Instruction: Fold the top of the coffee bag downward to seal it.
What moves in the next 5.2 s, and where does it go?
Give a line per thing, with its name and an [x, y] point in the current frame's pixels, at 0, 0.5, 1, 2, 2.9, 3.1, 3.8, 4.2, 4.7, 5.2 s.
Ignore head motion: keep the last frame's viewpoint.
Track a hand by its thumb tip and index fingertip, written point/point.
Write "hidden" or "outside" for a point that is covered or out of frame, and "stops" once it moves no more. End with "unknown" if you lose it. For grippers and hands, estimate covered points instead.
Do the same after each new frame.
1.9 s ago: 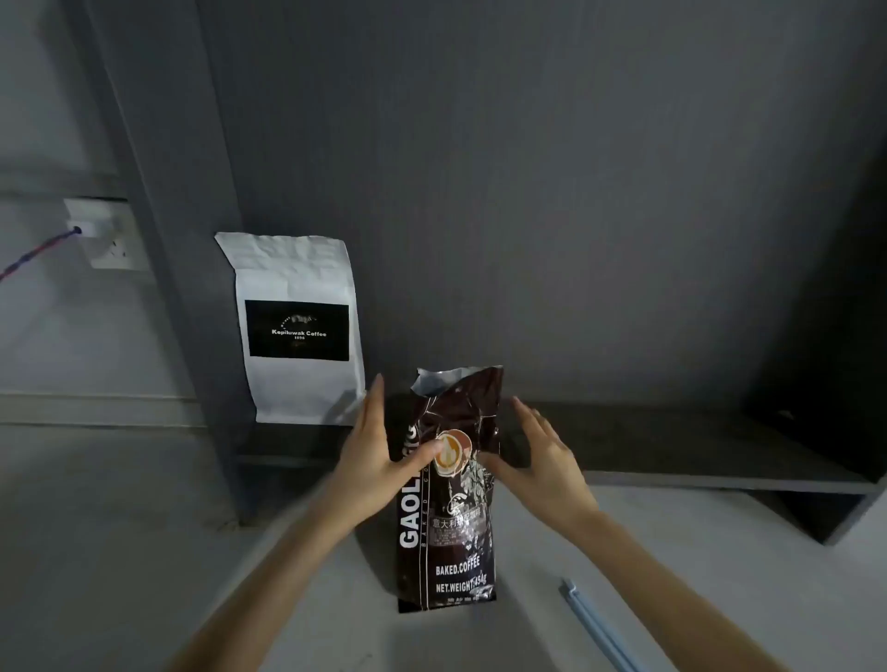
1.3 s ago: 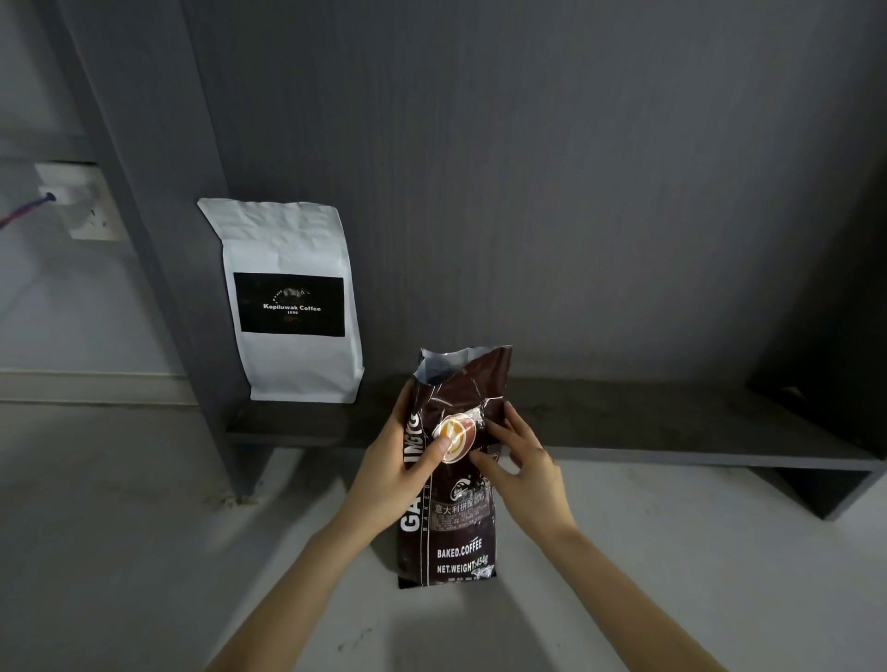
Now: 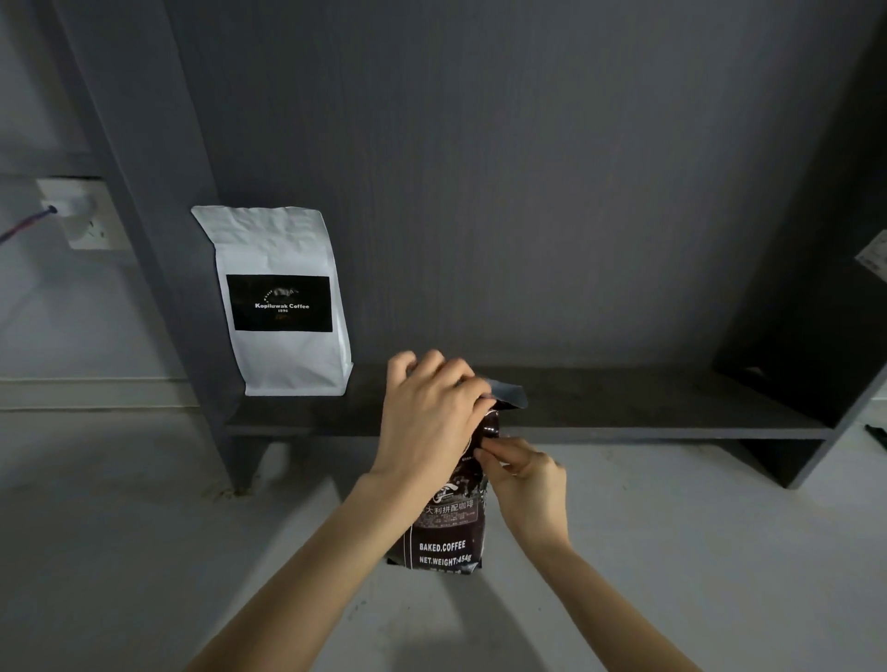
dark brown coffee bag: [452, 492] [436, 481] [444, 485] [450, 486] [450, 488] [449, 484] [455, 486] [454, 491] [449, 506] [448, 509]
left hand: [488, 397]/[477, 395] [455, 354]/[449, 374] [491, 370]/[479, 371] [416, 444]/[421, 433] [415, 439]/[407, 440] [409, 431]/[394, 444] [419, 438]/[411, 444] [416, 442]/[404, 406] [394, 460]/[427, 431] [393, 443]/[426, 440]
right hand: [480, 451]/[477, 439] [468, 451]/[466, 442] [488, 457]/[484, 453] [495, 432]/[494, 420] [496, 440]/[496, 441] [496, 430]/[495, 438] [504, 431]/[499, 433] [504, 437]/[503, 415] [513, 466]/[485, 441] [521, 451]/[493, 449]

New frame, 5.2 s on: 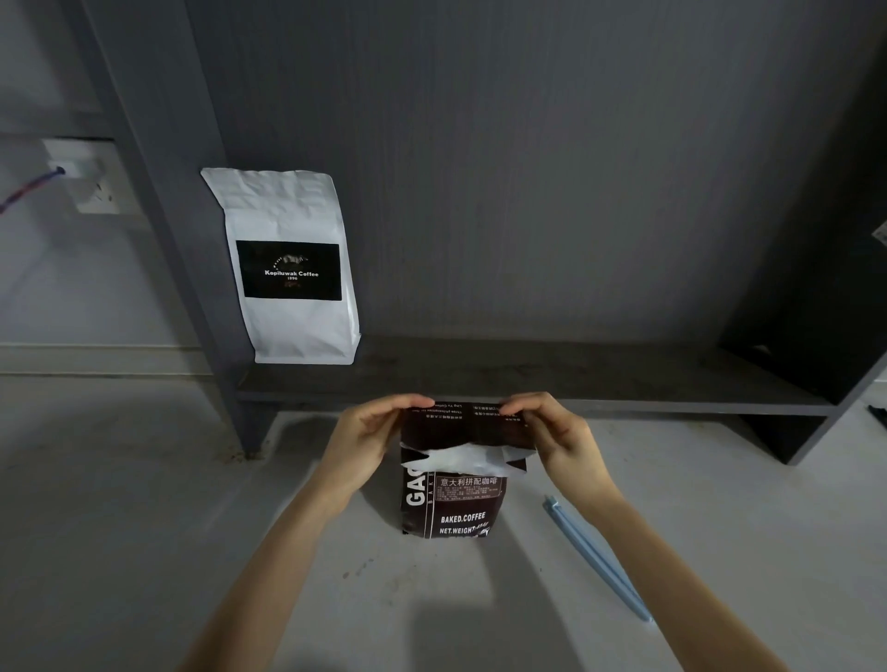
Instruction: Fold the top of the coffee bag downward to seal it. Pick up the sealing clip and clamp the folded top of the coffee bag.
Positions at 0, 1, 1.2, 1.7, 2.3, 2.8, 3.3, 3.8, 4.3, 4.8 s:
dark brown coffee bag: [456, 471] [456, 465] [457, 465] [455, 458] [451, 449] [450, 450] [448, 445] stops
light blue sealing clip: [596, 558] [596, 558] [596, 558] [596, 558] [596, 558] [596, 558] [596, 558] [593, 542] [587, 552] [590, 505]
left hand: [402, 407]/[436, 404] [429, 422]/[437, 413] [429, 427]/[433, 417] [420, 430]/[421, 414] [422, 420]/[423, 403] [420, 415]/[417, 406] [425, 403]/[394, 367] [507, 488]/[518, 461] [548, 538]/[547, 540] [536, 461]/[548, 454]
right hand: [528, 419]/[501, 415] [489, 425]/[492, 414] [490, 437]/[496, 420] [487, 431]/[496, 427] [481, 412]/[488, 415] [483, 412]/[485, 409] [564, 460]/[548, 448] [595, 550]/[594, 527] [592, 562]/[584, 543] [578, 518]/[572, 495]

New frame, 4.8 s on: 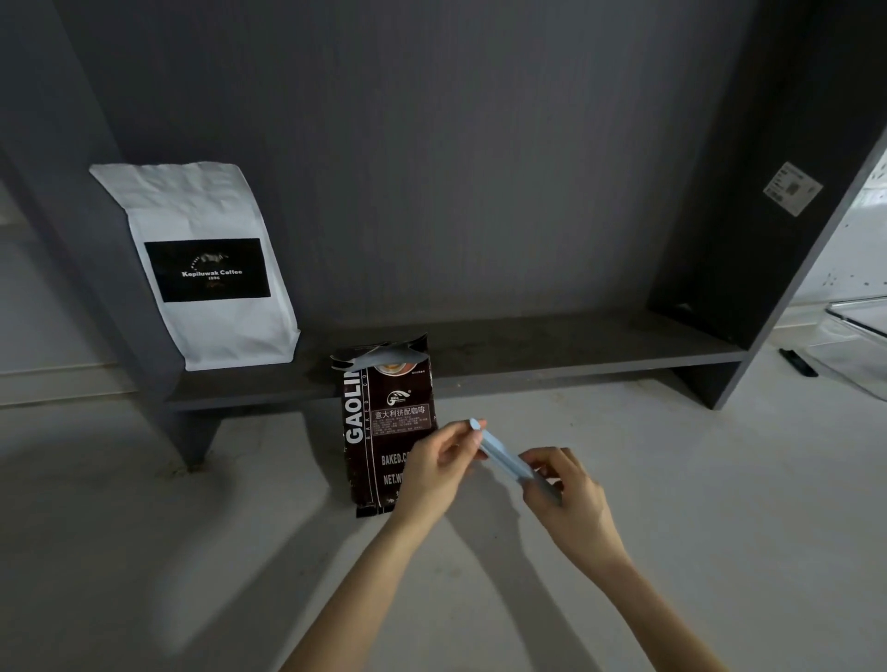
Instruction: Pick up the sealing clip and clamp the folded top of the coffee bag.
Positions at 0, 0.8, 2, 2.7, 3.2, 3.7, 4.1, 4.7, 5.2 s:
dark brown coffee bag: [389, 425] [389, 425] [389, 425] [392, 432] [401, 443] [403, 455] stops
light blue sealing clip: [516, 464] [451, 455] [422, 404] [456, 370] [458, 364] [409, 385] [390, 409] stops
left hand: [477, 433]/[488, 425] [404, 416]/[419, 417] [301, 383]/[316, 373] [343, 357]/[340, 348] [362, 397]/[364, 381] [364, 415]/[355, 394] [363, 418]/[354, 397] stops
right hand: [522, 482]/[514, 461] [455, 462]/[445, 450] [487, 421]/[476, 418] [521, 395]/[508, 393] [512, 386]/[504, 379] [461, 391]/[455, 385] [449, 406]/[448, 388] stops

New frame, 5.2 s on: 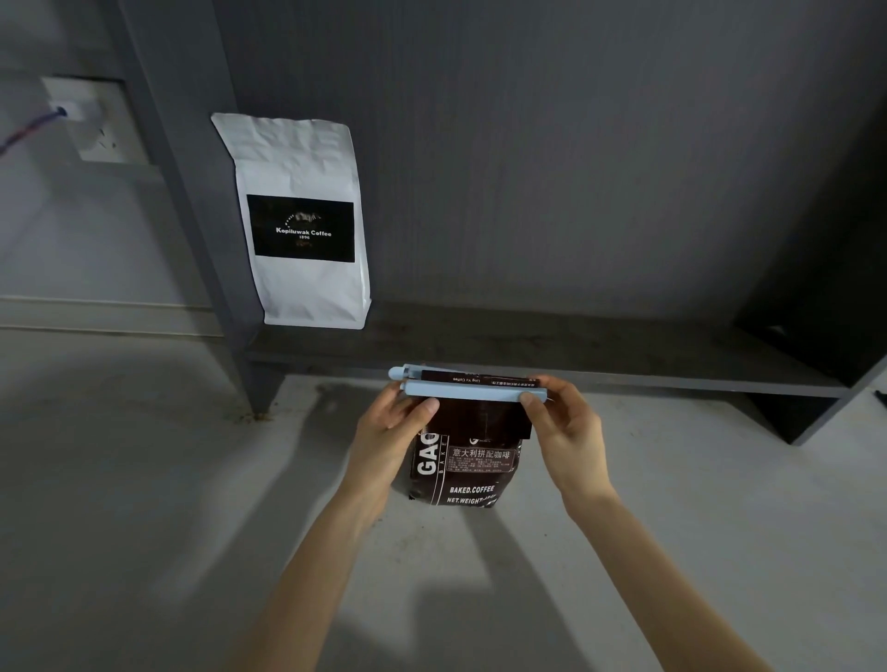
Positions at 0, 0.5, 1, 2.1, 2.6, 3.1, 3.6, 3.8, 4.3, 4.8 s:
dark brown coffee bag: [470, 441] [469, 444] [468, 446] [466, 430] [465, 415] [448, 295] [427, 273] [425, 273] [419, 262] [419, 264]
light blue sealing clip: [470, 389] [469, 394] [470, 397] [464, 367] [460, 346] [435, 211] [419, 201] [418, 201] stops
left hand: [440, 403]/[436, 376] [418, 394]/[432, 390] [418, 391]/[424, 402] [431, 454]/[432, 424] [431, 448]/[421, 417] [415, 335]/[398, 300] [397, 301]/[383, 278] [397, 321]/[374, 290] [390, 315]/[367, 299] [387, 320]/[366, 295]
right hand: [523, 393]/[525, 381] [524, 397]/[527, 387] [524, 399]/[525, 387] [508, 463]/[502, 430] [491, 450]/[499, 411] [481, 333]/[491, 303] [449, 311]/[465, 274] [444, 319]/[463, 277] [436, 311]/[456, 271] [444, 324]/[461, 267]

